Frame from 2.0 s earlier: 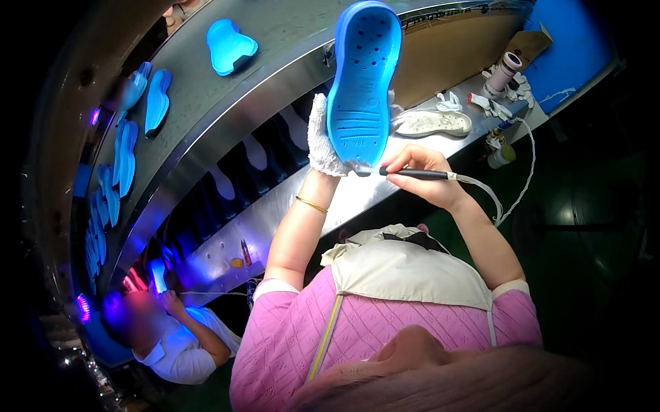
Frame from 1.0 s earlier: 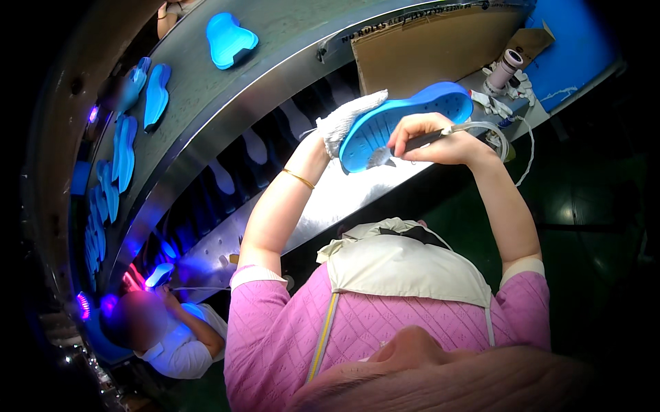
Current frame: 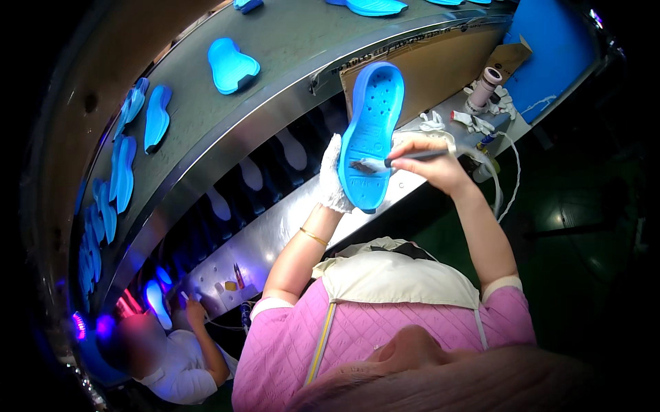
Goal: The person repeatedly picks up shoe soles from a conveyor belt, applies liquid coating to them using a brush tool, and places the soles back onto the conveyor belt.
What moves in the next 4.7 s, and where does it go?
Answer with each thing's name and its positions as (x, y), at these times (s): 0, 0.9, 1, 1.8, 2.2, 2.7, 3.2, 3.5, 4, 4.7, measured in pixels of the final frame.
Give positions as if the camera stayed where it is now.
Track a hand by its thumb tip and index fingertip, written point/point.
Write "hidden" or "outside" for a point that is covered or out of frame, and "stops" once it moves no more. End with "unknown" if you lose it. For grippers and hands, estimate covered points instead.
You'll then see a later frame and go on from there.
black-handled brush with feed tube: (404, 159) (402, 131) (399, 153) (439, 143) (401, 140) (380, 159) (378, 159) (365, 161) (356, 159) (363, 156)
blue shoe sole: (370, 136) (346, 139) (339, 138) (299, 15) stops
blue shoe sole: (157, 116) (157, 116) (157, 116) (157, 116) (157, 116) (155, 124) (141, 158) stops
blue shoe sole: (124, 173) (124, 173) (124, 173) (124, 173) (124, 173) (124, 173) (124, 173) (124, 173) (123, 186) (118, 193)
left hand: (332, 135)/(375, 130) (321, 149)/(345, 135) (313, 148)/(340, 137) (309, 64)/(315, 44) (395, 278)/(419, 256) (170, 143)/(162, 135) (216, 175)/(204, 153) (318, 283)/(332, 255) (122, 207)/(109, 194) (112, 191)/(103, 185)
right hand: (397, 166)/(393, 159) (397, 137)/(390, 137) (398, 158)/(390, 160) (429, 150)/(430, 144) (396, 147)/(397, 142) (370, 165)/(370, 157) (370, 166)/(369, 158) (362, 168)/(361, 159) (351, 166)/(351, 157) (355, 162)/(356, 153)

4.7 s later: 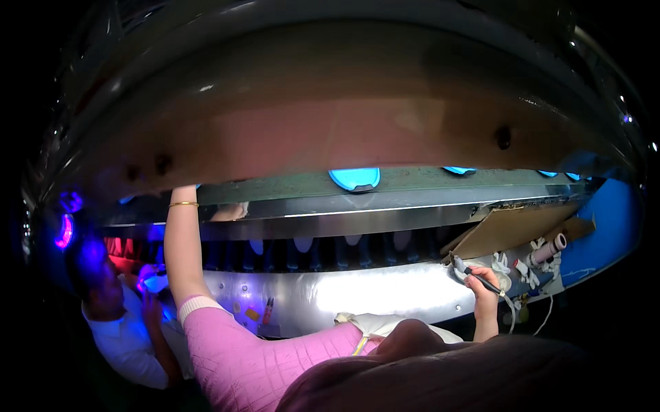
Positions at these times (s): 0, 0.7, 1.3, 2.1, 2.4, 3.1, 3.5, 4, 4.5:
black-handled brush with feed tube: (478, 277) (472, 270) (448, 259) (455, 263) (452, 265) (463, 274) (466, 289) (507, 305) (516, 297)
blue shoe sole: (241, 161) (236, 166) (236, 166) (236, 166) (236, 166) (236, 166) (236, 166) (236, 166) (411, 152)
blue shoe sole: hidden hidden hidden (143, 180) (148, 169) (204, 149) (272, 132) stops
left hand: (205, 141)/(198, 127) (151, 174)/(139, 164) (173, 150)/(159, 140) (132, 185)/(116, 188) (138, 162)/(137, 170) (138, 166)/(133, 162) (384, 211)/(391, 162) (453, 176)/(458, 150) (433, 132)/(448, 139)
right hand: (470, 279)/(474, 272) (465, 271)/(469, 263) (454, 268)/(458, 261) (459, 271)/(463, 263) (448, 267)/(452, 260) (460, 277)/(461, 268) (460, 292)/(463, 285) (498, 307)/(501, 301) (509, 296)/(513, 289)

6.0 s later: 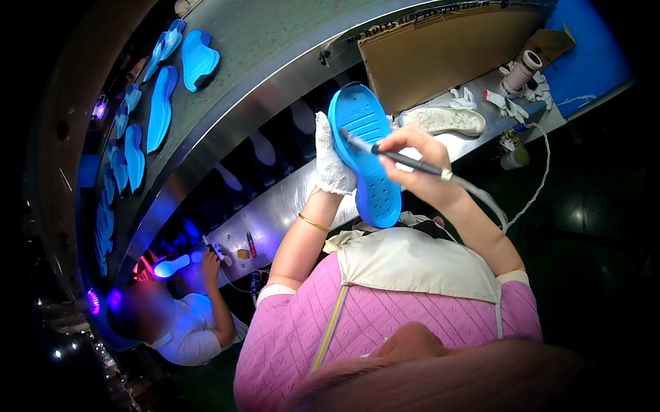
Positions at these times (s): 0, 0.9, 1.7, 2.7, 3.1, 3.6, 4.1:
black-handled brush with feed tube: (397, 158) (399, 169) (412, 171) (435, 145) (433, 130) (405, 177) (399, 191)
blue shoe sole: (365, 154) (314, 116) (382, 101) (334, 95) (385, 154) (367, 137) (354, 117)
left hand: (315, 114)/(365, 109) (270, 143)/(336, 92) (335, 105)/(375, 98) (287, 101)/(336, 85) (351, 134)/(393, 128) (317, 123)/(370, 109) (295, 112)/(353, 94)
right hand: (387, 158)/(390, 145) (385, 179)/(386, 171) (399, 189)/(398, 184) (428, 159)/(429, 148) (415, 133)/(422, 121) (388, 181)/(387, 165) (385, 192)/(387, 181)

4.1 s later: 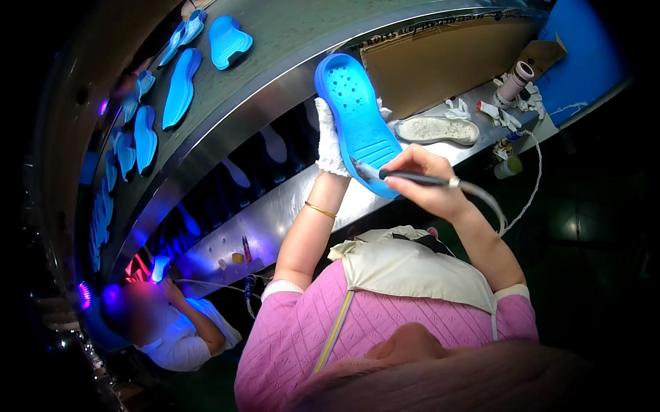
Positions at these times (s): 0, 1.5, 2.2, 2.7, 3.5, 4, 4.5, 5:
black-handled brush with feed tube: (406, 176) (413, 178) (435, 164) (436, 154) (453, 134) (475, 132) (466, 126) (438, 137)
blue shoe sole: (359, 124) (370, 94) (408, 143) (395, 112) (391, 118) (389, 110) outside hidden
left hand: (312, 104)/(364, 92) (322, 90)/(373, 88) (393, 108)/(405, 127) (353, 108)/(397, 110) (351, 111)/(393, 118) (352, 112)/(399, 118) (335, 6)/outside (238, 62)/(229, 54)
right hand: (394, 178)/(395, 168) (401, 192)/(400, 182) (429, 176)/(426, 170) (416, 164)/(414, 157) (439, 145)/(436, 143) (459, 114)/(462, 113) (459, 128)/(462, 119) (429, 141)/(433, 128)

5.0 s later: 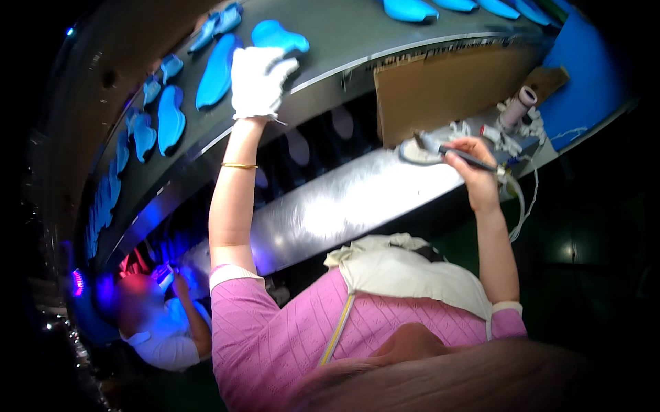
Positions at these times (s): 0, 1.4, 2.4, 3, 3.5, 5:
black-handled brush with feed tube: (459, 154) (413, 191) (406, 202) (419, 198) (410, 183) (414, 204)
blue shoe sole: (276, 39) (376, 186) (332, 135) (371, 126) (386, 145) (388, 170)
left hand: (290, 64)/(281, 55) (333, 139)/(382, 138) (290, 149)/(362, 110) (327, 134)/(386, 117) (387, 115)/(397, 133) (353, 144)/(396, 144)
right hand: (450, 157)/(455, 146) (398, 195)/(403, 182) (394, 204)/(397, 196) (412, 212)/(410, 205) (403, 198)/(401, 195) (405, 200)/(408, 184)

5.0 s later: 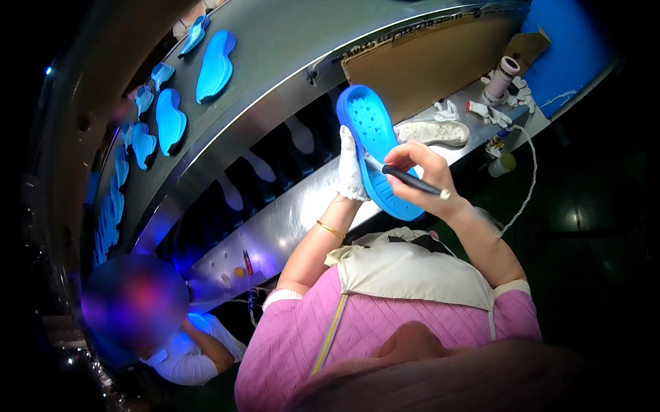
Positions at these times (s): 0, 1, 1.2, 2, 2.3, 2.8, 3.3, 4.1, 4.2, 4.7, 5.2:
black-handled brush with feed tube: (404, 177) (406, 179) (418, 162) (403, 200) (397, 179) (418, 164) (455, 151) (441, 94) (425, 122) (428, 127) (449, 123)
blue shoe sole: (377, 151) (369, 109) (358, 100) (353, 101) (385, 111) (398, 146) (401, 150) (379, 140) (371, 137) (358, 132) (322, 11)
left hand: (339, 129)/(381, 125) (322, 128)/(375, 103) (314, 129)/(366, 99) (305, 109)/(369, 95) (336, 97)/(371, 105) (380, 115)/(387, 129) (378, 113)/(389, 129) (345, 131)/(390, 132) (333, 133)/(376, 131) (322, 136)/(365, 133) (336, 29)/(331, 21)
right hand: (395, 174)/(396, 158) (398, 174)/(401, 164) (398, 170)/(400, 161) (396, 207)/(396, 201) (392, 186)/(387, 184) (414, 181)/(410, 177) (440, 173)/(439, 168) (430, 102)/(429, 96) (408, 124)/(410, 116) (418, 132)/(415, 131) (433, 124)/(435, 115)

